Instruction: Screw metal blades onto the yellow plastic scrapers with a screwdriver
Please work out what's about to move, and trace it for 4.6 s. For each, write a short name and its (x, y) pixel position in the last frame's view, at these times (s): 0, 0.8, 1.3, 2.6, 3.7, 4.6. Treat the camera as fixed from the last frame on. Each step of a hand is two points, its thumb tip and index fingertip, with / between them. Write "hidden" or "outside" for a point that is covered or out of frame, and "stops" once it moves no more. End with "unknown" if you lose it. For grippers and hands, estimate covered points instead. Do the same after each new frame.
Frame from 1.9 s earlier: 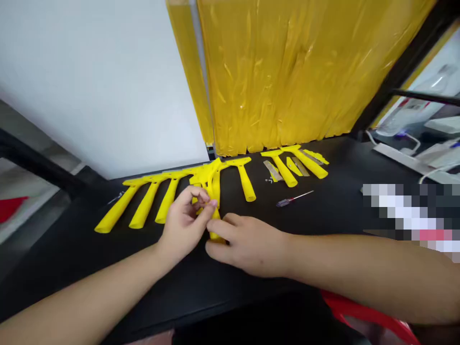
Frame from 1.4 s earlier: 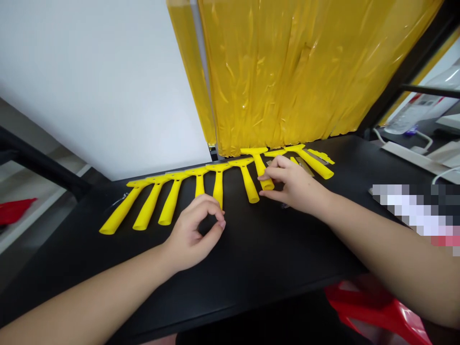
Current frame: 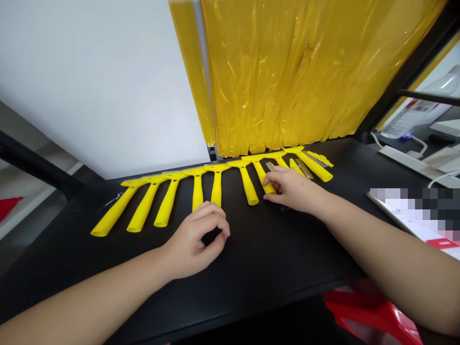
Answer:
left hand: (222, 232)/(228, 239) (224, 233)/(229, 240) (224, 233)/(230, 240) (224, 234)/(230, 241) (204, 196)/(202, 179) (178, 199)/(173, 181)
right hand: (266, 197)/(265, 189) (292, 164)/(293, 161) (310, 166)/(311, 161) (308, 162)/(312, 160) (244, 208)/(241, 188) (209, 217)/(211, 192)

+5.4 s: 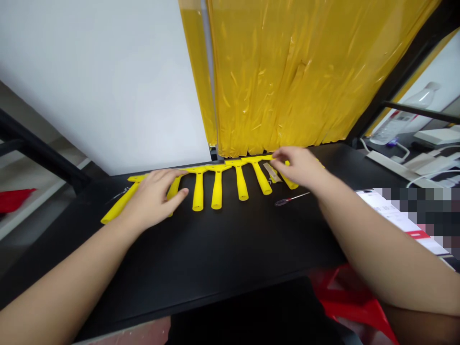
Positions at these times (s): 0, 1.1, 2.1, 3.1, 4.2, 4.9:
left hand: (187, 190)/(187, 175) (271, 193)/(269, 182) stops
right hand: (273, 162)/(272, 161) (302, 168)/(299, 161) (283, 170)/(288, 168) (283, 170)/(289, 167) (279, 172)/(286, 168) (299, 170)/(304, 162)

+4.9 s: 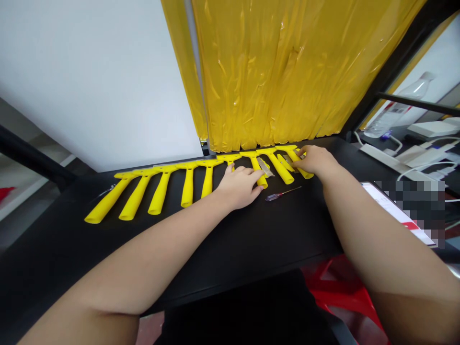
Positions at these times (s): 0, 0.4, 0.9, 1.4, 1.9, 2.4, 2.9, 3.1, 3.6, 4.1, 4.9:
yellow plastic scraper: (230, 161) (230, 161) (230, 161) (230, 161) (231, 176) (227, 176) (218, 191) (203, 209) (210, 197) (214, 204) (219, 212)
yellow plastic scraper: (108, 199) (108, 199) (108, 199) (108, 199) (108, 199) (111, 201) (115, 199) stops
yellow plastic scraper: (160, 192) (160, 192) (160, 192) (160, 192) (160, 192) (154, 182) (142, 189) (143, 194) stops
yellow plastic scraper: (188, 186) (188, 186) (188, 186) (188, 186) (176, 177) (165, 177) (152, 176) (156, 190) stops
yellow plastic scraper: (207, 181) (207, 181) (207, 181) (207, 181) (205, 180) (186, 180) (172, 170) (172, 182) stops
small screwdriver: (280, 195) (280, 195) (280, 195) (280, 195) (280, 195) (280, 195) (280, 195) (280, 195) (279, 200) (227, 166) (223, 178)
metal scraper blade: hidden hidden hidden hidden hidden hidden hidden hidden (232, 189) (238, 203) (244, 211)
left hand: (262, 186)/(263, 177) (263, 187)/(263, 176) (263, 187)/(263, 177) (222, 168)/(219, 164) (219, 195)/(219, 183) (200, 197)/(202, 184) (198, 183)/(200, 174) (213, 194)/(217, 187) (210, 206)/(215, 207) (221, 209)/(226, 206) (224, 217)/(232, 217)
right hand: (293, 165)/(297, 157) (290, 159)/(295, 156) (276, 168)/(281, 165) (272, 160)/(273, 160) (221, 181)/(227, 173) (223, 188)/(225, 179) (212, 203)/(215, 193) (208, 229)/(207, 224) (286, 203)/(281, 204) (237, 177)/(223, 148) (230, 184)/(229, 166)

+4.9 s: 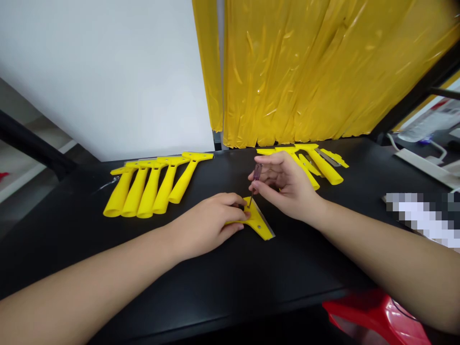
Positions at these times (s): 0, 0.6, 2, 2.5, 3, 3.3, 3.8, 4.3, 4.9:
yellow plastic scraper: (237, 218) (240, 218) (248, 225) (247, 225) (247, 225) (247, 226) (248, 224) stops
small screwdriver: (255, 182) (258, 184) (261, 191) (260, 193) (261, 191) (267, 188) (266, 187) (262, 187) (263, 183)
metal scraper blade: (264, 218) (265, 219) (271, 230) (270, 230) (271, 229) (271, 229) (271, 228) (271, 226) (269, 224)
left hand: (242, 224)/(250, 224) (243, 225)/(250, 229) (246, 233)/(255, 233) (246, 233)/(254, 234) (248, 232)/(256, 232) (248, 231)/(256, 232) (248, 232)/(256, 230) (246, 230)/(256, 229) (245, 227)/(256, 227)
right hand: (254, 188)/(255, 165) (254, 189)/(259, 169) (266, 161)/(271, 172) (267, 163)/(270, 174) (268, 162)/(273, 179) (273, 157)/(259, 169) (273, 159)/(269, 170) (267, 162)/(270, 174) (269, 157)/(261, 172)

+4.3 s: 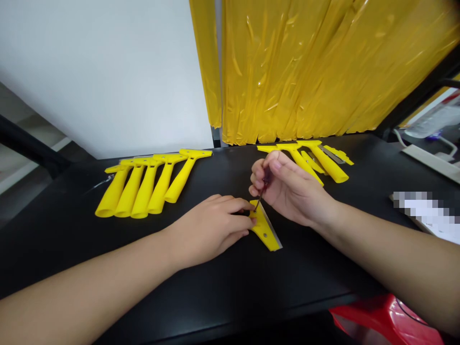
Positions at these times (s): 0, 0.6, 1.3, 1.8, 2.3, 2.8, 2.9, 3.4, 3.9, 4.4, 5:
yellow plastic scraper: (248, 224) (247, 221) (249, 222) (239, 213) (238, 209) stops
small screwdriver: (264, 186) (264, 182) (263, 184) (274, 181) (272, 187) (271, 192) (272, 191) (265, 202) (270, 196) (276, 196) (264, 194)
metal scraper blade: (272, 227) (270, 225) (269, 226) (263, 217) (259, 210) (258, 210) (258, 209) (261, 218) (266, 224) (265, 222) (262, 215)
left hand: (246, 231)/(256, 230) (245, 228)/(256, 227) (249, 230)/(254, 228) (239, 219)/(247, 218) (238, 214)/(249, 214) stops
right hand: (268, 159)/(272, 172) (271, 152)/(262, 169) (270, 157)/(270, 170) (285, 139)/(288, 162) (282, 155)/(282, 175) (281, 158)/(281, 177) (281, 160)/(282, 177) (269, 190)/(274, 195) (273, 173)/(262, 198) (275, 165)/(269, 189) (274, 165)/(273, 183)

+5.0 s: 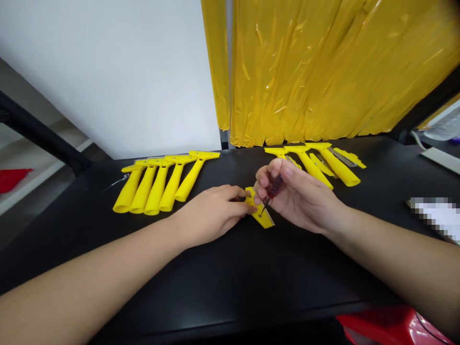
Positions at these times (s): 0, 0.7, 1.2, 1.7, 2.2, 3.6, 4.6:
yellow plastic scraper: (245, 208) (244, 208) (242, 208) (240, 211) (242, 207) (220, 218) (216, 237)
small screwdriver: (271, 194) (275, 188) (281, 178) (278, 179) (290, 185) hidden hidden
left hand: (243, 212)/(255, 213) (242, 211)/(252, 215) (243, 217)/(258, 217) (247, 223)/(261, 220) (248, 213)/(260, 205) (237, 183)/(233, 163) (228, 205)/(234, 206)
right hand: (281, 164)/(280, 183) (285, 166)/(279, 178) (311, 135)/(292, 169) (289, 152)/(288, 173) (274, 190)/(278, 191) (259, 205)/(252, 186) (285, 221)/(290, 228)

